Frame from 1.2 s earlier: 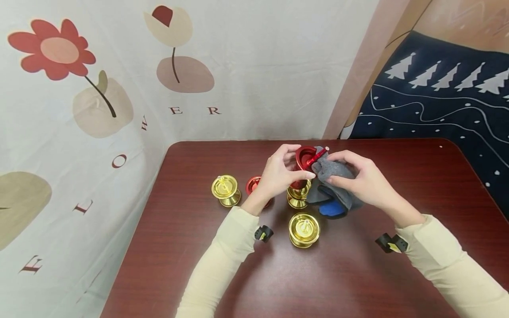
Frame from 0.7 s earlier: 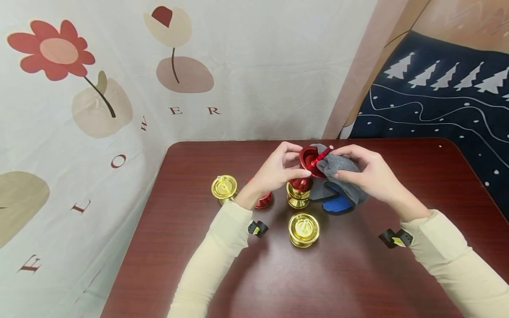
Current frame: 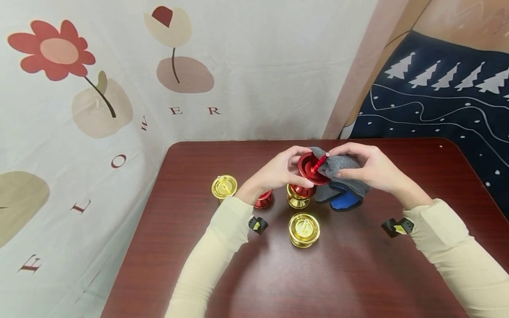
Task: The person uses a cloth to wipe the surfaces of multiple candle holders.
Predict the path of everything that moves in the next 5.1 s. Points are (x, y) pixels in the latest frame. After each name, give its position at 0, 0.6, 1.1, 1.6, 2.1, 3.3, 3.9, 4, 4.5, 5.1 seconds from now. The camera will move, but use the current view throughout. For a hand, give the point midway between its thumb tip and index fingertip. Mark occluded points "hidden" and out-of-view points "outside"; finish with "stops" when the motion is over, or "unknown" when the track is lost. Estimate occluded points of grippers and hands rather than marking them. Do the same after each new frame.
red metallic candle holder: (309, 174) (305, 167) (305, 166) (305, 168) (306, 163) (310, 157) (313, 154) stops
gray and blue cloth: (340, 178) (338, 179) (336, 178) (337, 180) (346, 169) (338, 175) (340, 172) (340, 172) (336, 171) (340, 174)
left hand: (306, 168) (304, 162) (301, 160) (306, 161) (297, 150) (303, 159) stops
right hand: (326, 164) (321, 163) (321, 161) (320, 163) (340, 149) (328, 153) (329, 153) (328, 153) (325, 155) (329, 154)

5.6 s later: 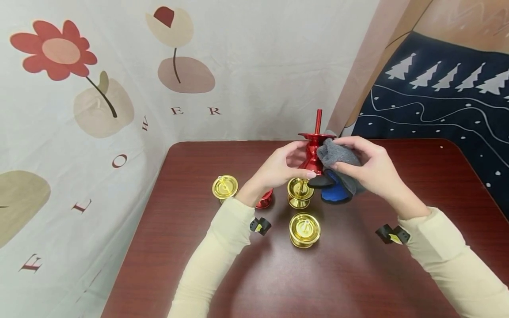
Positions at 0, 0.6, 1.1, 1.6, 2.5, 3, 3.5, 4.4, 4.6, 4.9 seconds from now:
red metallic candle holder: (314, 153) (314, 152) (315, 148) (313, 149) (311, 154) (310, 161) (310, 158) (300, 148) (300, 154) (298, 160)
gray and blue cloth: (339, 170) (340, 171) (341, 168) (341, 167) (340, 173) (341, 176) (340, 173) (358, 183) (357, 187) (357, 189)
left hand: (305, 159) (305, 158) (301, 153) (301, 154) (304, 147) (304, 151) (303, 149) (294, 143) (293, 150) (290, 156)
right hand: (327, 154) (329, 152) (331, 148) (330, 147) (328, 152) (326, 156) (325, 153) (351, 167) (350, 171) (348, 174)

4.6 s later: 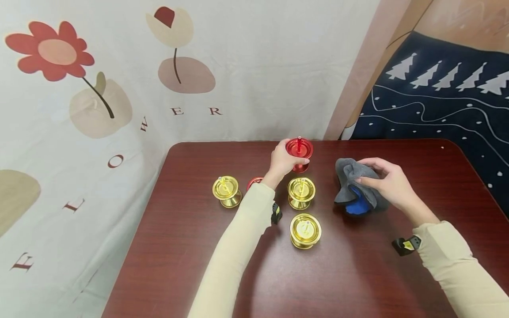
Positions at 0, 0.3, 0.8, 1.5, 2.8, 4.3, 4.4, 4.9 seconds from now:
red metallic candle holder: (300, 154) (299, 160) stops
red metallic candle holder: (256, 185) (256, 185) (256, 185) (256, 185) (256, 185) (268, 174) (274, 172) (309, 175)
gray and blue cloth: (358, 186) (357, 189) (357, 189) (356, 190) (357, 193) (362, 179) (361, 175) (349, 175)
left hand: (293, 150) (291, 156) (289, 161) (287, 156) (255, 182) (263, 171) (270, 168) (309, 172)

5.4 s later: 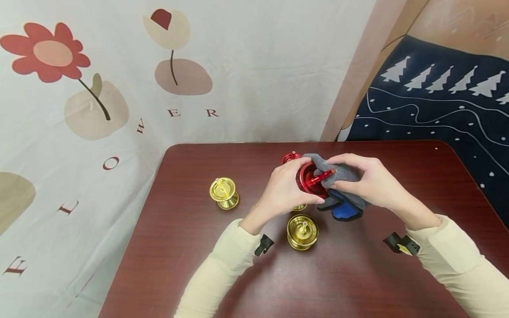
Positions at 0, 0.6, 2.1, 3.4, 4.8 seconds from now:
left hand: (311, 180) (313, 182) (309, 174) (301, 164) (302, 167)

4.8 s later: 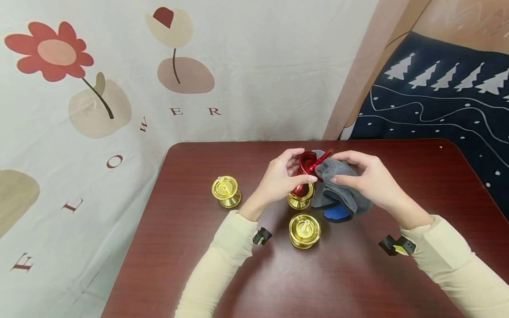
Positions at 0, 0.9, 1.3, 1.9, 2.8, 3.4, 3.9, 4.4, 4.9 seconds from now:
red metallic candle holder: (305, 173) (310, 179) (313, 183) (304, 170) (309, 164) (310, 163) (314, 159) stops
gray and blue cloth: (340, 188) (345, 180) (347, 181) (338, 187) (339, 182) (339, 180) (342, 176) stops
left hand: (304, 165) (306, 169) (308, 171) (302, 160) (295, 145) (303, 159) (305, 165) (308, 166) (302, 166)
right hand: (323, 168) (329, 166) (328, 165) (320, 165) (328, 162) (328, 158) (330, 154) (325, 158) (330, 157)

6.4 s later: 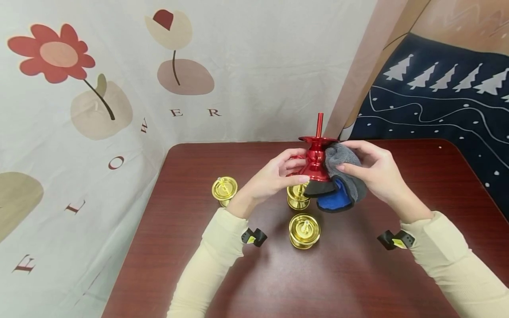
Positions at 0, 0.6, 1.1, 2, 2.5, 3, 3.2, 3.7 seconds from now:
red metallic candle holder: (317, 158) (311, 157) (317, 159) (317, 160) (312, 165) (305, 172) (305, 172) (290, 161)
gray and blue cloth: (342, 178) (337, 173) (344, 178) (348, 179) (344, 181) (338, 188) (338, 188) (346, 180)
left hand: (301, 166) (306, 165) (306, 168) (305, 170) (305, 166) (298, 160) (298, 159) (281, 154)
right hand: (332, 155) (325, 157) (333, 155) (337, 155) (331, 160) (324, 170) (323, 171) (338, 164)

